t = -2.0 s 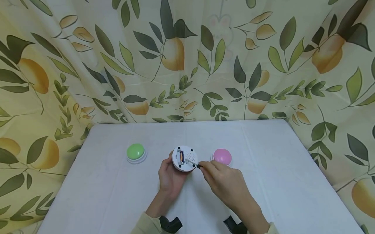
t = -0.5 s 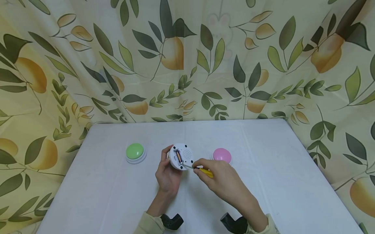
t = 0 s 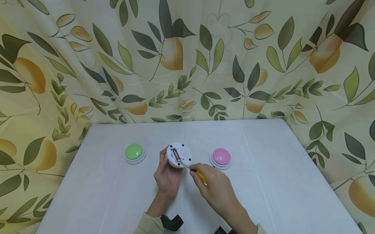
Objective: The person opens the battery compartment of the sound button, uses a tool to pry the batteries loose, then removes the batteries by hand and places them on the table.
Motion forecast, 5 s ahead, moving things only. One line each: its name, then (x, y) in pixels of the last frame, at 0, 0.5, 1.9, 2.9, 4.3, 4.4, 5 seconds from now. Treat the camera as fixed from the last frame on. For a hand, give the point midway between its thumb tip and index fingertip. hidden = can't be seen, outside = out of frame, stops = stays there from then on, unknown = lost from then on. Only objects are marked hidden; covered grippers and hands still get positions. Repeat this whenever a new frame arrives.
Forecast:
blue sound button with white base: (179, 155) (178, 155) (178, 156) (173, 157) (172, 167) (172, 168) (175, 170)
yellow-handled screwdriver: (196, 172) (194, 176) (195, 176) (201, 185) (222, 190) stops
black and copper battery: (176, 155) (176, 154) (175, 154) (170, 154) (171, 164) (172, 165) (175, 166)
right hand: (196, 172) (195, 174) (196, 174) (204, 185) (226, 191) stops

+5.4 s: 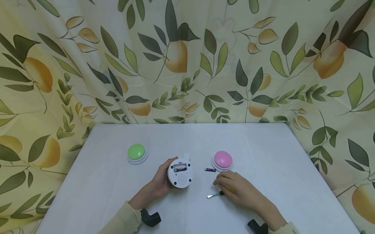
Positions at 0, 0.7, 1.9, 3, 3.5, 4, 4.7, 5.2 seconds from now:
blue sound button with white base: (180, 174) (185, 177) (184, 176) (186, 178) (184, 177) (178, 176) (171, 178) (171, 179)
black and copper battery: (180, 170) (186, 173) (185, 172) (189, 175) (192, 168) (189, 159) (187, 159) (191, 158)
left hand: (186, 158) (191, 161) (192, 160) (195, 164) (192, 162) (182, 160) (175, 162) (174, 163)
right hand: (224, 186) (208, 175) (194, 174) (193, 176) (193, 169) (195, 155) (193, 155) (198, 154)

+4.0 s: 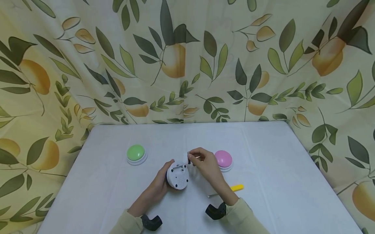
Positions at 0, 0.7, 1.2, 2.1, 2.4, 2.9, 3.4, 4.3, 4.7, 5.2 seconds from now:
blue sound button with white base: (178, 176) (171, 178) (171, 179) (171, 175) (171, 174) (173, 172) (177, 171) (182, 179) (181, 181) (181, 182)
left hand: (181, 161) (174, 163) (173, 163) (176, 162) (177, 163) (180, 165) (182, 168) (186, 178) stops
right hand: (194, 155) (193, 155) (198, 154) (200, 155) (195, 154) (186, 157) (184, 164) (189, 178) stops

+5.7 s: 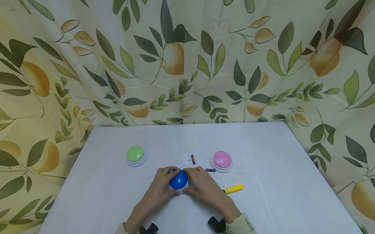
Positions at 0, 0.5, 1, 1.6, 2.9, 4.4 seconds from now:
pink sound button with white base: (221, 161) (221, 161) (221, 161) (220, 160) (218, 160) (208, 160)
left hand: (187, 181) (189, 178) (197, 175) (205, 173) (212, 159) (213, 161)
right hand: (189, 180) (199, 169) (214, 162) (220, 160) (219, 156) (218, 150)

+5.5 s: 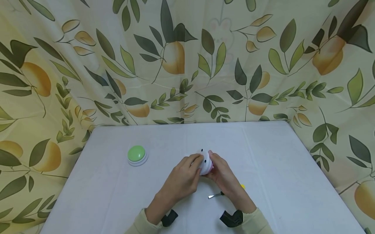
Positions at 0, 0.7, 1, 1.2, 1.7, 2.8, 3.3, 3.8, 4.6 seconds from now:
left hand: (209, 163) (208, 166) (208, 167) (208, 166) (209, 167) (206, 169) (204, 169) (201, 166) (200, 164)

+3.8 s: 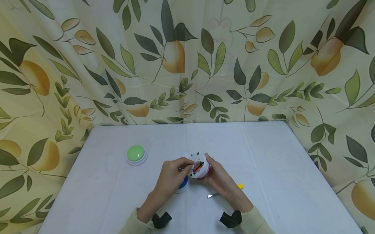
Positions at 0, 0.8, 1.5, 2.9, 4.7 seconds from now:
pink sound button with white base: (199, 166) (199, 166) (199, 169) (204, 175) (237, 171)
white battery cover: (195, 164) (194, 164) (183, 158) (169, 157) (169, 158)
left hand: (200, 166) (199, 164) (188, 152) (175, 155) (205, 168)
right hand: (209, 154) (209, 155) (210, 155) (216, 160) (250, 158)

